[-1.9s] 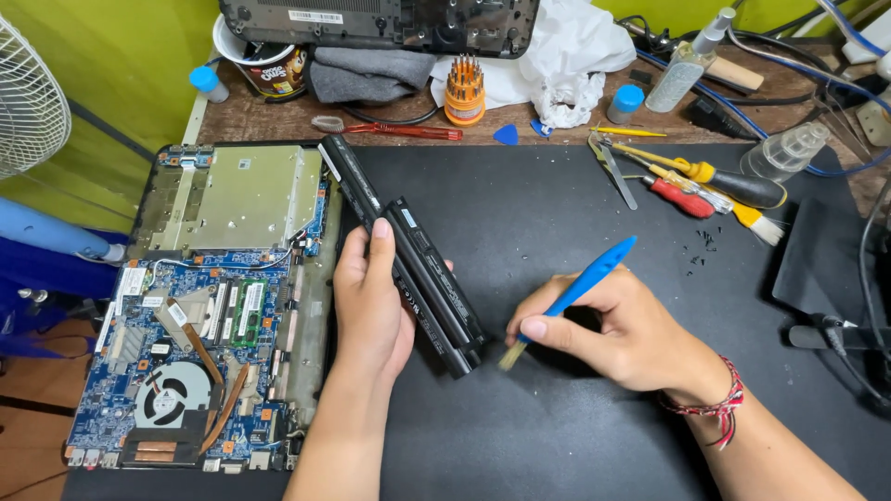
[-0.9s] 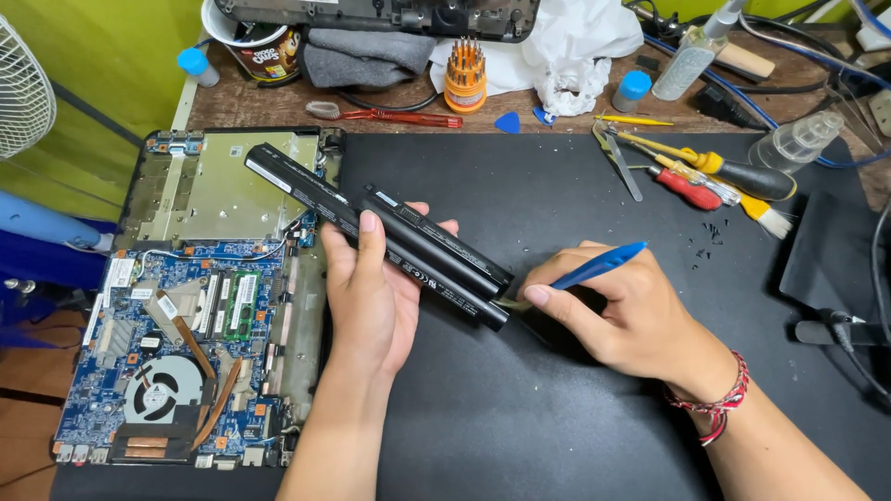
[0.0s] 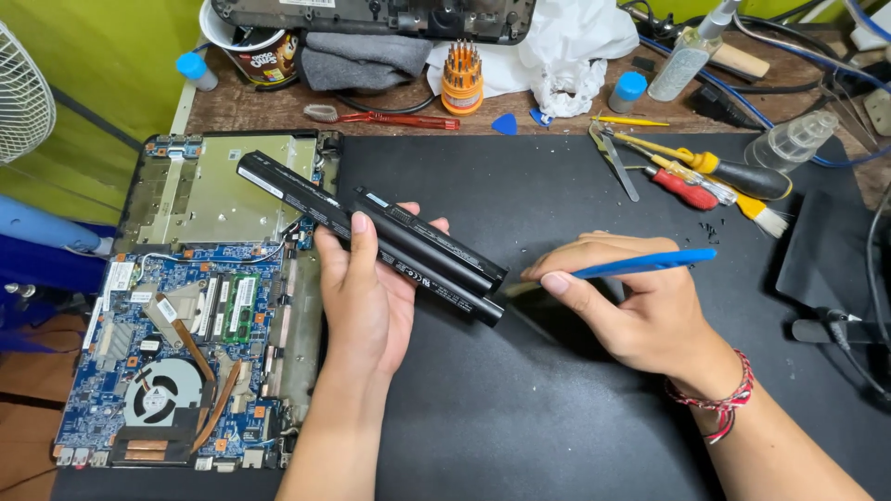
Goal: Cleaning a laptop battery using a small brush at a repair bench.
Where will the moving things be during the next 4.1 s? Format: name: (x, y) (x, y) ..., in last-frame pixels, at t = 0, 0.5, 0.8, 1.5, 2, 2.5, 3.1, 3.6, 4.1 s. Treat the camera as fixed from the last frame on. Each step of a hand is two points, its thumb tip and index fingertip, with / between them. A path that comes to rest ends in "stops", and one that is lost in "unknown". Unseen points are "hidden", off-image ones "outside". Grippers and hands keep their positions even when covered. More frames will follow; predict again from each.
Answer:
small blue-handled brush: (608, 270) (595, 278) (570, 284) (593, 283) (592, 275) (589, 278) (574, 304) (578, 300) (585, 289)
right hand: (545, 278)/(534, 277) (538, 286)/(528, 291) (521, 295)/(525, 314) (538, 288)/(526, 290) (538, 280)/(524, 288) (532, 283)/(517, 284) (515, 305)/(502, 298) (518, 298)/(509, 296) (524, 294)/(515, 292)

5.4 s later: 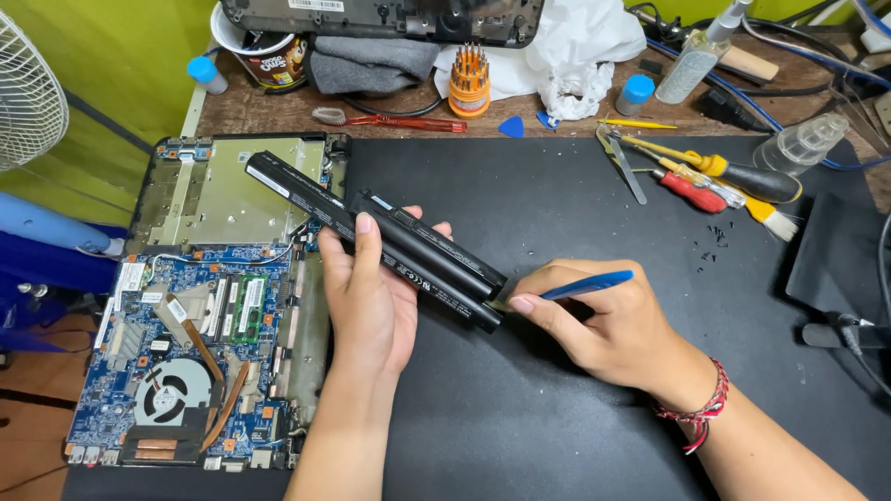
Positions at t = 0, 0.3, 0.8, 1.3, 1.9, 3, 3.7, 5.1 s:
black laptop battery: (381, 238) (384, 237) (385, 238) (387, 238) (387, 237) (388, 235) (422, 234) (358, 210)
small blue-handled brush: (564, 291) (590, 275) (567, 303) (601, 288) (594, 290) (582, 234) (633, 246) (525, 277)
left hand: (364, 219)/(365, 224) (365, 219)/(368, 223) (365, 219)/(369, 224) (368, 219)/(373, 222) (366, 219)/(371, 221) (370, 217)/(372, 213) (412, 224)/(421, 199) (387, 244)/(349, 190)
right hand: (518, 299)/(513, 307) (535, 288)/(534, 298) (525, 298)/(517, 305) (545, 284)/(535, 293) (536, 289)/(530, 298) (564, 252)/(559, 282) (581, 234)/(572, 219) (505, 288)/(516, 286)

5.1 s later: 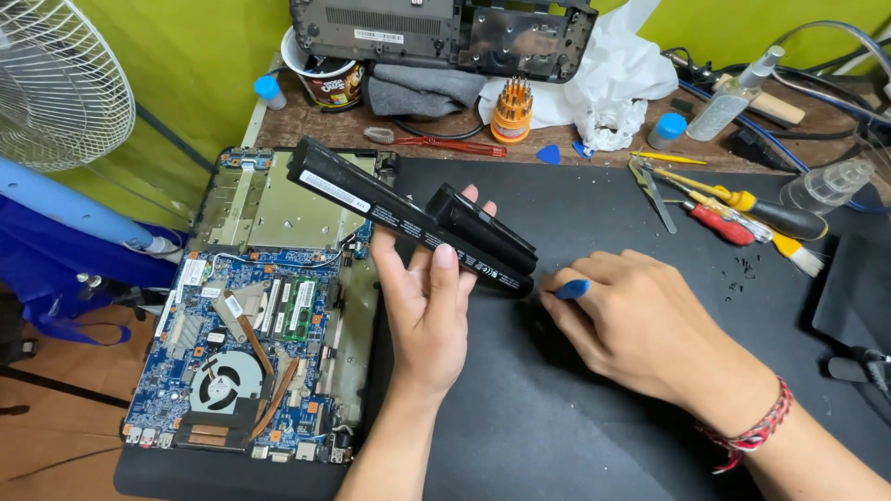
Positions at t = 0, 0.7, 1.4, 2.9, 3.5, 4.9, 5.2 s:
small blue-handled brush: (564, 291) (566, 250) (567, 235) (574, 239) (576, 250) (547, 291) (582, 293)
right hand: (544, 300)/(554, 299) (531, 253)/(513, 239) (506, 240)/(483, 209) (549, 266)/(543, 262) (541, 255)/(523, 245) (511, 292)/(496, 275) (559, 289)/(550, 289)

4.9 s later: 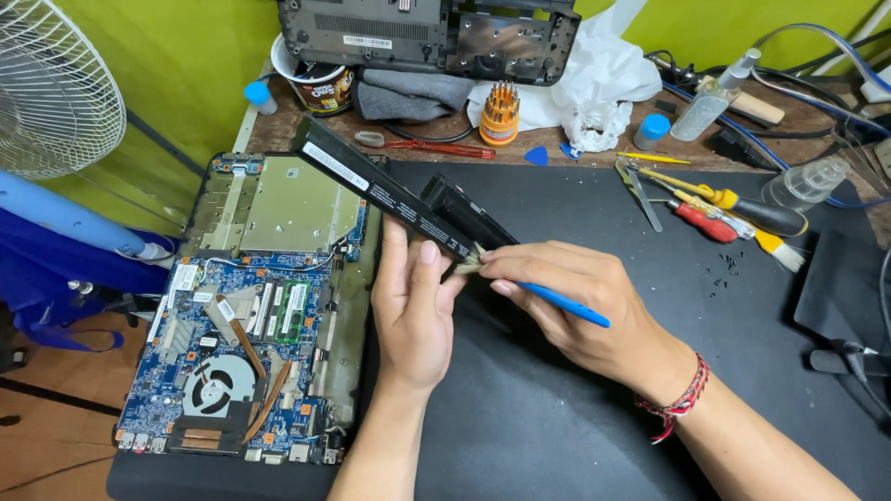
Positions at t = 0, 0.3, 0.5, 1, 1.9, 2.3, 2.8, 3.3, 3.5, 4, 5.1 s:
black laptop battery: (409, 207) (413, 206) (414, 210) (409, 206) (413, 207) (407, 210) (417, 209) (414, 209) (405, 221) (449, 230) (476, 244)
small blue-handled brush: (533, 288) (569, 290) (601, 269) (530, 279) (567, 224) (484, 202) (542, 272) (579, 260) (604, 222) (573, 279) (639, 243)
left hand: (430, 249)/(398, 191) (433, 249)/(389, 197) (433, 251)/(393, 198) (428, 251)/(391, 199) (444, 252)/(409, 196) (452, 256)/(412, 194) (436, 254)/(406, 198) (451, 250)/(409, 190) (449, 254)/(407, 207) (448, 253)/(438, 192) (420, 238)/(442, 217)
right hand: (498, 290)/(482, 272) (546, 286)/(537, 287) (550, 252)/(533, 249) (492, 259)/(475, 259) (489, 213)/(476, 182) (414, 202)/(400, 185) (502, 273)/(494, 261) (553, 263)/(551, 262) (587, 230)/(567, 251) (521, 315)/(580, 300) (584, 248)/(634, 268)

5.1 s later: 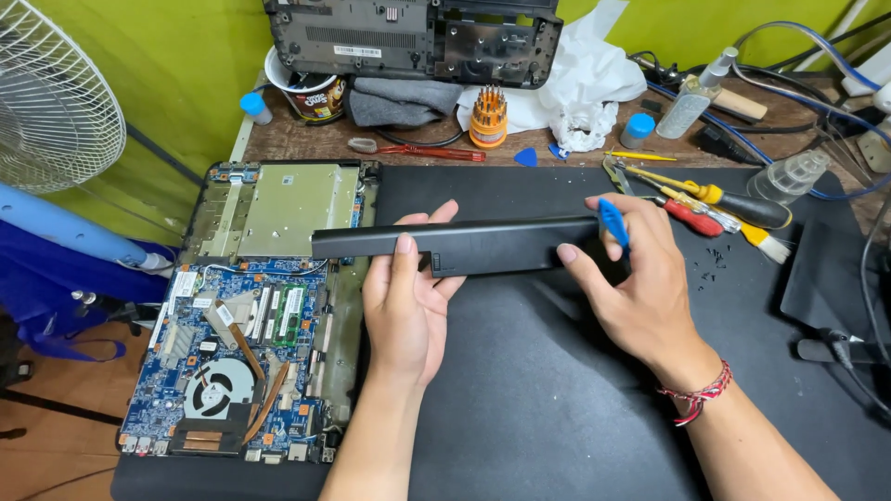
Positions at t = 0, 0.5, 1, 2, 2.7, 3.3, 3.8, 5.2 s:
black laptop battery: (461, 245) (474, 249) (466, 254) (468, 240) (468, 249) (464, 249) (464, 255) (451, 226)
small blue-handled brush: (618, 239) (659, 232) (680, 231) (658, 222) (652, 231) (653, 232) (632, 239) (624, 227)
left hand: (405, 240)/(427, 219) (450, 255)/(433, 228) (407, 240)/(428, 232) (418, 243)/(433, 216) (454, 260)/(429, 232) (449, 258)/(422, 233) (459, 260)/(429, 239) (433, 245)/(413, 192)
right hand: (566, 245)/(615, 263) (532, 261)/(629, 239) (609, 230)/(645, 245) (563, 257)/(630, 243) (551, 264)/(625, 252) (558, 265)/(626, 248) (538, 278)/(614, 256) (583, 238)/(606, 263)

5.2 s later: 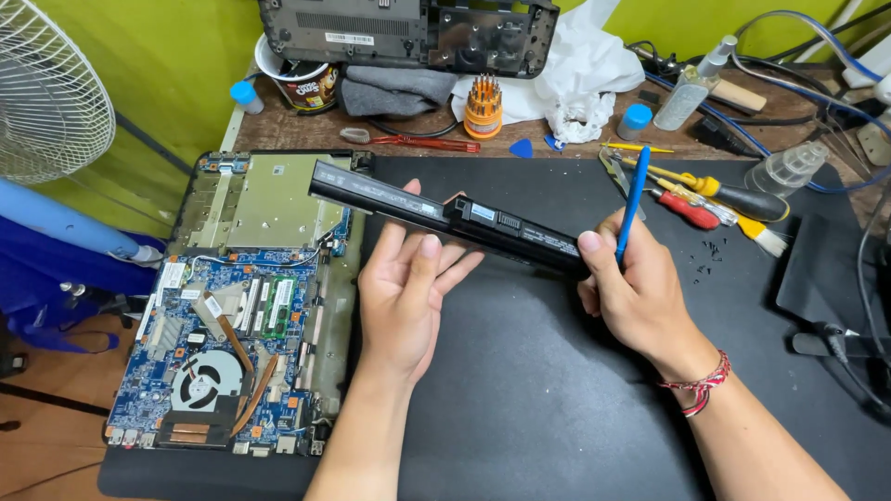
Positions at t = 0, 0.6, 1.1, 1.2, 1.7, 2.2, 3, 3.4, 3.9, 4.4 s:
black laptop battery: (450, 220) (425, 222) (461, 242) (469, 247) (476, 257) (480, 258) (483, 259) (484, 258) (485, 260) (493, 268)
small blue-handled brush: (628, 223) (723, 215) (644, 292) (653, 301) (671, 309) (670, 312) (657, 320) (665, 325) (666, 333) (648, 348)
left hand: (432, 239)/(411, 185) (413, 238)/(405, 207) (464, 252)/(456, 219) (471, 257)/(466, 224) (479, 268)/(474, 232) (481, 269)/(475, 235) (482, 270)/(495, 241) (483, 271)/(496, 241) (484, 273)/(498, 244) (498, 280)/(502, 249)
right hand: (585, 234)/(608, 259) (688, 211)/(641, 227) (578, 256)/(567, 241) (578, 259)/(572, 245) (591, 262)/(576, 248) (584, 265)/(573, 254) (589, 272)/(576, 266) (586, 276)/(574, 269) (583, 284)/(578, 276) (571, 295)/(564, 292)

